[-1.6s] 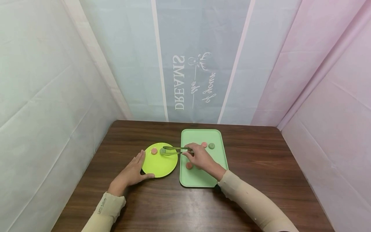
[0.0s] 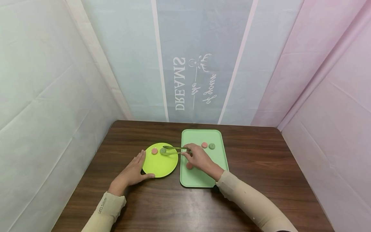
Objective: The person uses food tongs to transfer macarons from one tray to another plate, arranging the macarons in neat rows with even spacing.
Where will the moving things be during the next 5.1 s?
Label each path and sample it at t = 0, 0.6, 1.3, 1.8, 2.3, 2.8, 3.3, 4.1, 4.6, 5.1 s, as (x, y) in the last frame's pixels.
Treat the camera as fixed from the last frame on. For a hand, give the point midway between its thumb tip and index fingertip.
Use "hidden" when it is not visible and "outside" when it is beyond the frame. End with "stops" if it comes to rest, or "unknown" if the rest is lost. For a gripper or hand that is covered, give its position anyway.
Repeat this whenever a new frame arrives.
metal food tongs: (177, 150) (178, 150) (186, 149) (193, 147) (204, 146) (212, 146) (217, 147) (217, 148) (217, 150) (218, 151)
right hand: (184, 152) (185, 152) (193, 151) (201, 150) (212, 150) (220, 151) (224, 152) (225, 152) (225, 154) (226, 155)

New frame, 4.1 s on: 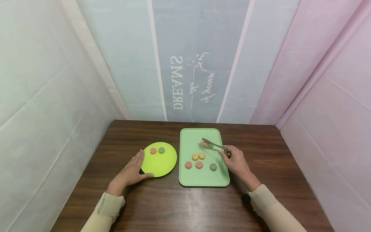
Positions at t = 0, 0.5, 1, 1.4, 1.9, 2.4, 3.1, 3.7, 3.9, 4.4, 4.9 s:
metal food tongs: (215, 147) (216, 149) (217, 150) (217, 150) (217, 150) (216, 149) (211, 148) (207, 148) (205, 148) (200, 147) (196, 148)
pink macaron: (203, 144) (203, 145) (202, 145) (202, 145) (202, 145) (200, 144) (196, 144) (191, 144) (190, 144) (185, 145) (180, 147)
right hand: (224, 151) (224, 153) (225, 154) (225, 154) (224, 154) (224, 152) (220, 152) (215, 152) (214, 152) (209, 151) (205, 153)

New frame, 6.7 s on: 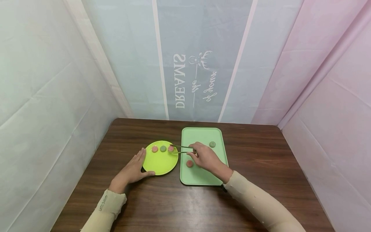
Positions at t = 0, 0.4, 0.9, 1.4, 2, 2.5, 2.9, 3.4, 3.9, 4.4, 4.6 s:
metal food tongs: (184, 150) (184, 150) (183, 150) (183, 150) (184, 150) (183, 150) (183, 150) (184, 150) (191, 149) (200, 146) (205, 145)
right hand: (190, 152) (189, 153) (189, 153) (189, 153) (189, 153) (189, 153) (189, 153) (190, 154) (198, 153) (209, 150) (213, 149)

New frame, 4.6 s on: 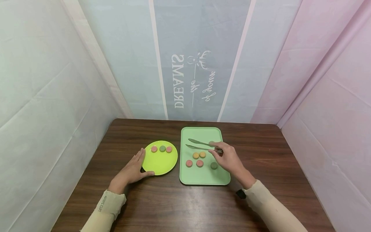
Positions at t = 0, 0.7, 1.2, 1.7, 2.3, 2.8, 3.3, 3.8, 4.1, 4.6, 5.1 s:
metal food tongs: (203, 146) (218, 146) (225, 147) stops
right hand: (212, 150) (227, 150) (234, 151) stops

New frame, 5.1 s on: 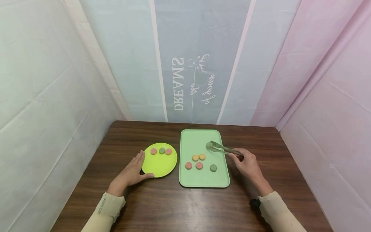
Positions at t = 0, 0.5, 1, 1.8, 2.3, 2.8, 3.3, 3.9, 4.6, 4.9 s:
metal food tongs: (225, 150) (223, 150) (219, 151) (214, 152) (209, 153) (203, 154) (196, 155) (191, 156) (183, 158) (179, 158)
green macaron: (209, 145) (206, 144) (202, 146) (196, 147) (191, 148) (184, 150) (178, 152) (173, 153) (165, 156) (162, 157)
right hand: (235, 154) (232, 155) (228, 156) (223, 157) (218, 158) (212, 159) (205, 160) (199, 160) (191, 161) (187, 162)

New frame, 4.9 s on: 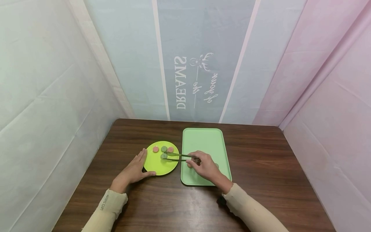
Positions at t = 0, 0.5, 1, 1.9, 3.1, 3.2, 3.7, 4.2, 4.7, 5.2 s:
metal food tongs: (181, 157) (177, 158) (172, 158) (168, 158) (167, 158) (167, 158) (167, 158) (172, 156) (177, 154) (183, 153)
green macaron: (164, 156) (160, 156) (157, 157) (154, 158) stops
right hand: (189, 161) (184, 161) (180, 160) (175, 160) (174, 160) (174, 160) (175, 160) (179, 160) (185, 158) (190, 157)

